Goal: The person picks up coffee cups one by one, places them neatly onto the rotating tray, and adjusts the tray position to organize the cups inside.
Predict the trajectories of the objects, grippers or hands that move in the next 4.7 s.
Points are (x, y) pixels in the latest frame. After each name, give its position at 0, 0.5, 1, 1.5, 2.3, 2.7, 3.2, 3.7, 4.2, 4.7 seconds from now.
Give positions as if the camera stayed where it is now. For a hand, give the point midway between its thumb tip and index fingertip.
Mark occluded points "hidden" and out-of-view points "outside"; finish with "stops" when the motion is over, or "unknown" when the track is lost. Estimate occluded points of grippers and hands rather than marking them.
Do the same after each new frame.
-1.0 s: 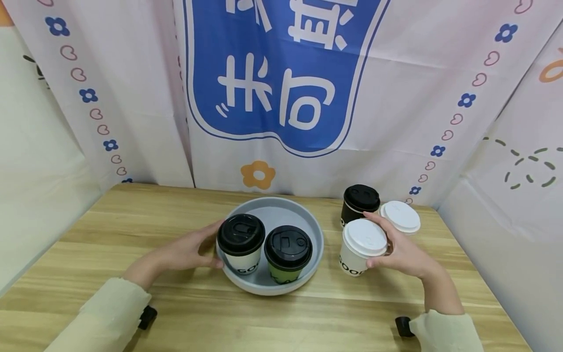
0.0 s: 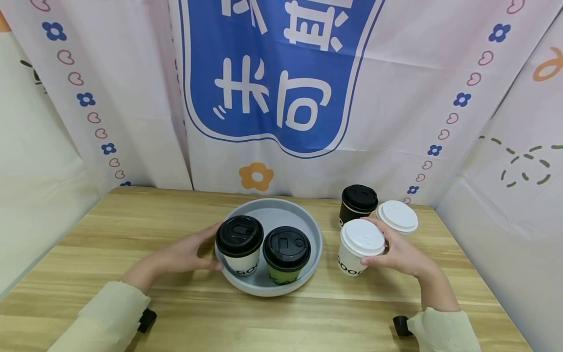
white cup with black lid: (240, 246) (240, 246) (240, 246) (240, 246) (240, 246) (241, 246) (240, 245) (239, 243) (235, 239) (233, 234)
green cup with black lid: (286, 256) (286, 256) (286, 256) (286, 256) (286, 256) (287, 256) (286, 256) (282, 256) (275, 258) (268, 258)

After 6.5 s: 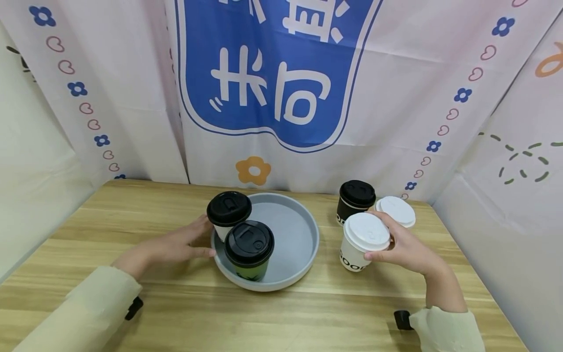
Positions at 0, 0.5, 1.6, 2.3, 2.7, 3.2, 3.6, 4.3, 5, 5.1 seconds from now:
white cup with white lid: (363, 242) (364, 241) (354, 229) (323, 228) (312, 231) (302, 236) (298, 241) stops
right hand: (357, 233) (358, 232) (348, 221) (315, 221) (304, 224) (293, 229) (290, 233) (288, 237) (292, 232) (296, 230)

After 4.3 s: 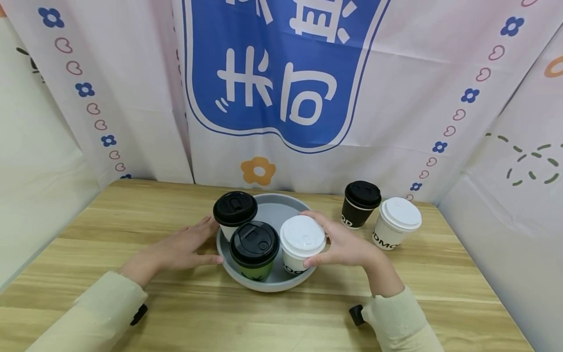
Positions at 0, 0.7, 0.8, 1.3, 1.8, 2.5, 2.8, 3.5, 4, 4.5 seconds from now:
right hand: (294, 237) (298, 233) (302, 230) (336, 215) (383, 202) (409, 201) (408, 202) (396, 209) (392, 211) (391, 212)

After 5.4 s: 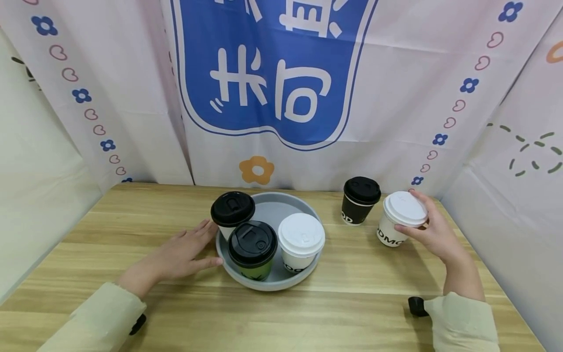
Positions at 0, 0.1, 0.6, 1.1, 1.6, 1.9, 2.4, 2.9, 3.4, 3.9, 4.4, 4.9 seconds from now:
white cup with black lid: (232, 215) (232, 215) (232, 215) (232, 215) (232, 215) (232, 215) (232, 215) (233, 215) (233, 214) (234, 210) (236, 206) (239, 204)
green cup with black lid: (253, 250) (253, 250) (253, 250) (253, 250) (253, 250) (253, 250) (253, 250) (253, 250) (252, 250) (249, 249) (243, 245) (240, 243)
white cup with white lid: (300, 242) (300, 242) (300, 242) (300, 242) (300, 242) (300, 242) (300, 242) (300, 243) (298, 243) (296, 245) (291, 247) (287, 249)

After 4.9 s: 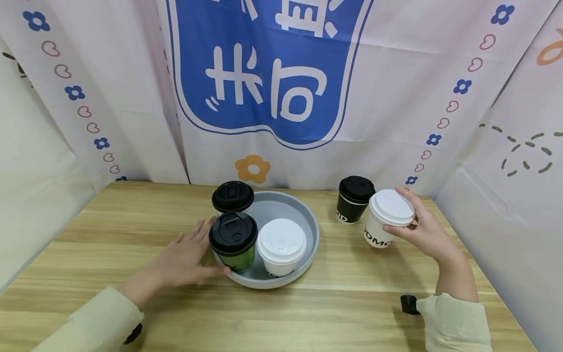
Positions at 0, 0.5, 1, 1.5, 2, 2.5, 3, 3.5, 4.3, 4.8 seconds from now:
green cup with black lid: (235, 242) (231, 239) (228, 234) stops
white cup with white lid: (281, 247) (276, 249) (268, 250) stops
white cup with white lid: (387, 218) (386, 218) (387, 218) (388, 218) (387, 218) (388, 216) (387, 216) (387, 216) (383, 213) (374, 210)
left hand: (217, 242) (217, 238) (216, 235) (215, 233) (216, 233) (207, 243) (212, 277) (221, 285) stops
right hand: (382, 206) (382, 206) (383, 206) (384, 206) (383, 206) (383, 205) (383, 204) (383, 204) (378, 203) (369, 199)

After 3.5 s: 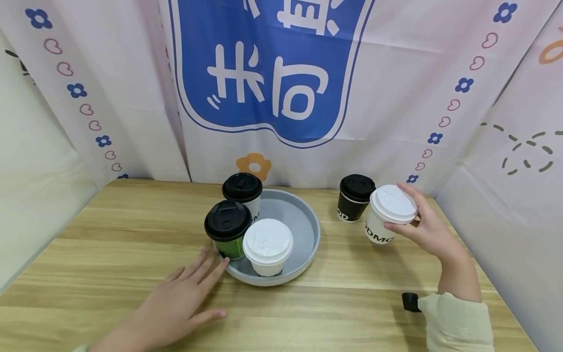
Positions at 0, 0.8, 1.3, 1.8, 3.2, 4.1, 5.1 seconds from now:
white cup with white lid: (388, 214) (384, 212) (375, 208) (355, 204) (309, 216) (301, 226) (303, 227)
right hand: (383, 202) (379, 202) (370, 198) (349, 195) (302, 209) (293, 219) (294, 220)

